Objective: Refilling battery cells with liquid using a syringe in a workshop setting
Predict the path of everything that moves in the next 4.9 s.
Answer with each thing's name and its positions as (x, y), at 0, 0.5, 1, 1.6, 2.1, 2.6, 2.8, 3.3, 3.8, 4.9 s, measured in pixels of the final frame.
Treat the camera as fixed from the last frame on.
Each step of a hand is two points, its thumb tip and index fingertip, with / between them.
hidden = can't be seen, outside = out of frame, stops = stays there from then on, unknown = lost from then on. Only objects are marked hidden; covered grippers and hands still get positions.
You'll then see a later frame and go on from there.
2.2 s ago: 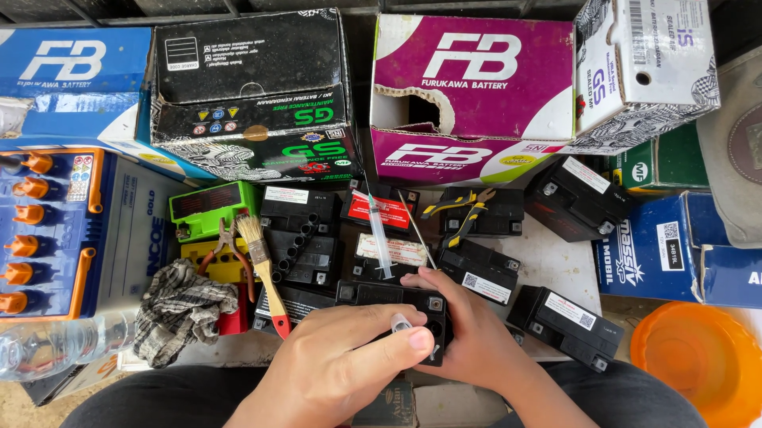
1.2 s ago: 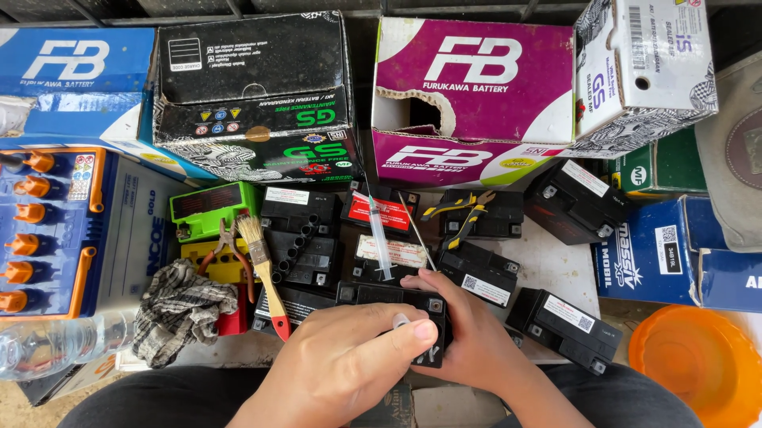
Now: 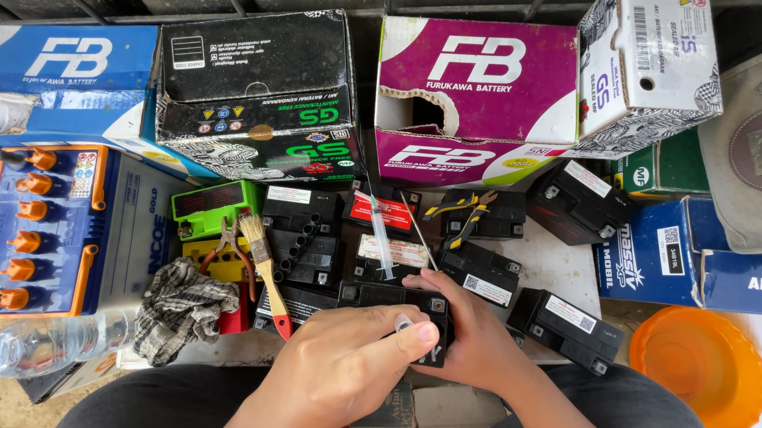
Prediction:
left hand: (408, 332)/(426, 324) (407, 339)/(436, 319) (408, 350)/(431, 316) (397, 343)/(437, 334) (394, 348)/(436, 336) (406, 353)/(429, 334) (408, 355)/(426, 338) (408, 345)/(436, 342) (401, 345)/(436, 329) (403, 352)/(434, 337)

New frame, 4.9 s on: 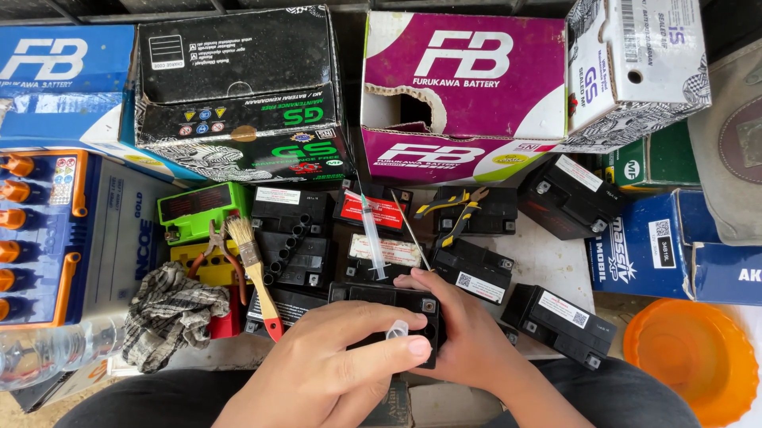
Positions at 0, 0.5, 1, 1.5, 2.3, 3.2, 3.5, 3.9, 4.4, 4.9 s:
clear plastic syringe: (398, 331) (398, 333) (396, 332) (396, 334) (394, 333) (391, 331) (390, 330) (395, 328) (396, 347) (391, 336)
left hand: (392, 355)/(422, 341) (393, 357)/(420, 344) (397, 352)/(417, 342) (399, 355)/(422, 345) (393, 351)/(420, 350) (394, 353)/(415, 347) (393, 349)/(415, 345) (399, 347)/(419, 338) (413, 374)/(411, 282) (399, 357)/(386, 268)

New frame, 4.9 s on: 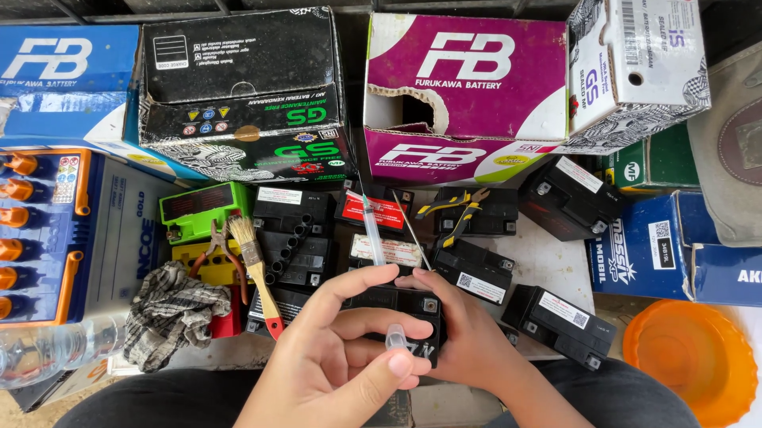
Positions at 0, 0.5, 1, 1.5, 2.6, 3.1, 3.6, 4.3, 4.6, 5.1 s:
left hand: (403, 359)/(390, 270) (399, 351)/(383, 277) (396, 349)/(371, 304) (413, 352)/(406, 269) (419, 341)/(423, 269) (412, 364)/(435, 338) (403, 359)/(435, 340) (405, 357)/(432, 343) (411, 357)/(432, 337) (392, 349)/(411, 325)

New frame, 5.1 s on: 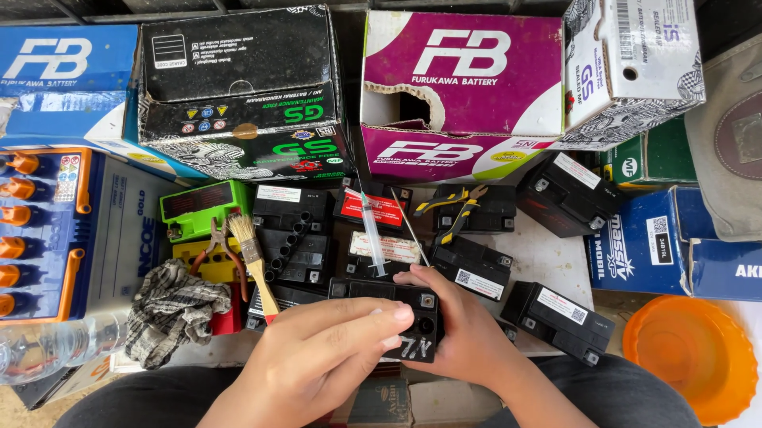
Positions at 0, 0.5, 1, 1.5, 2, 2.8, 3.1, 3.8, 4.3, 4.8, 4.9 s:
clear plastic syringe: (381, 321) (367, 323) (371, 324) (455, 335) (730, 394) (745, 379) (729, 369) (704, 359) stops
left hand: (385, 339)/(403, 315) (368, 329)/(373, 302) (373, 331)/(376, 300) (441, 389)/(444, 381) outside/(750, 419) (728, 391)/(720, 389) (712, 384)/(705, 382) (714, 383)/(700, 378) (716, 386)/(703, 384) (724, 388)/(707, 391) (723, 388)/(707, 391)
right hand: (394, 357)/(411, 267) (399, 354)/(403, 280) (403, 356)/(402, 283) (496, 357)/(532, 265) (732, 391)/(723, 375) (716, 392)/(744, 382) (704, 380)/(720, 371) (672, 367)/(683, 357) (678, 365)/(688, 357) (684, 364)/(696, 355) (684, 363)/(695, 355)

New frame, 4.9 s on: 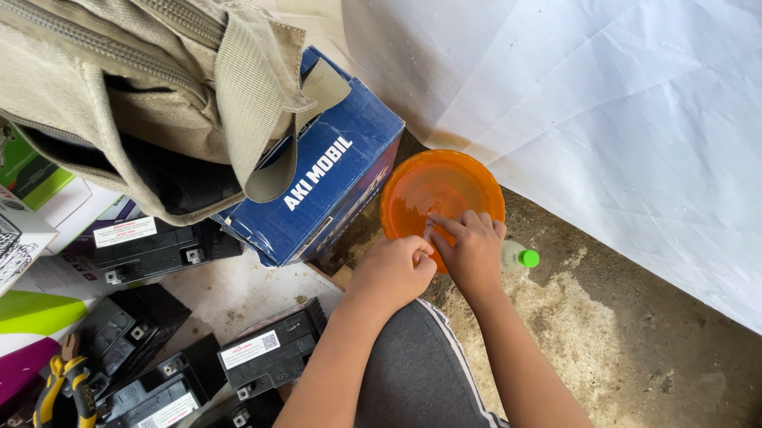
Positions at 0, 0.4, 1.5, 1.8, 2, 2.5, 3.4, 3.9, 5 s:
clear plastic syringe: (426, 232) (425, 236) outside outside outside outside outside outside outside
left hand: (425, 260)/(431, 263) (426, 261)/(424, 252) outside outside outside outside outside outside outside
right hand: (433, 230)/(432, 216) (430, 235)/(432, 221) outside outside outside outside outside outside outside

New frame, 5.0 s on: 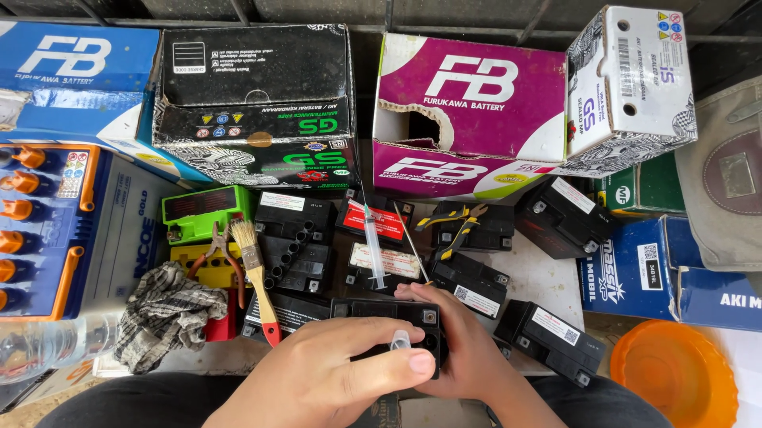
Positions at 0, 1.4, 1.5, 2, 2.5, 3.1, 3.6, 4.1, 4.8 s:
left hand: (393, 369)/(423, 357) (396, 381)/(432, 366) (405, 402)/(433, 365) (408, 403)/(432, 364) (394, 369)/(430, 357) (396, 378)/(429, 360) (401, 383)/(429, 356) (400, 380)/(429, 356) (401, 369)/(423, 359)

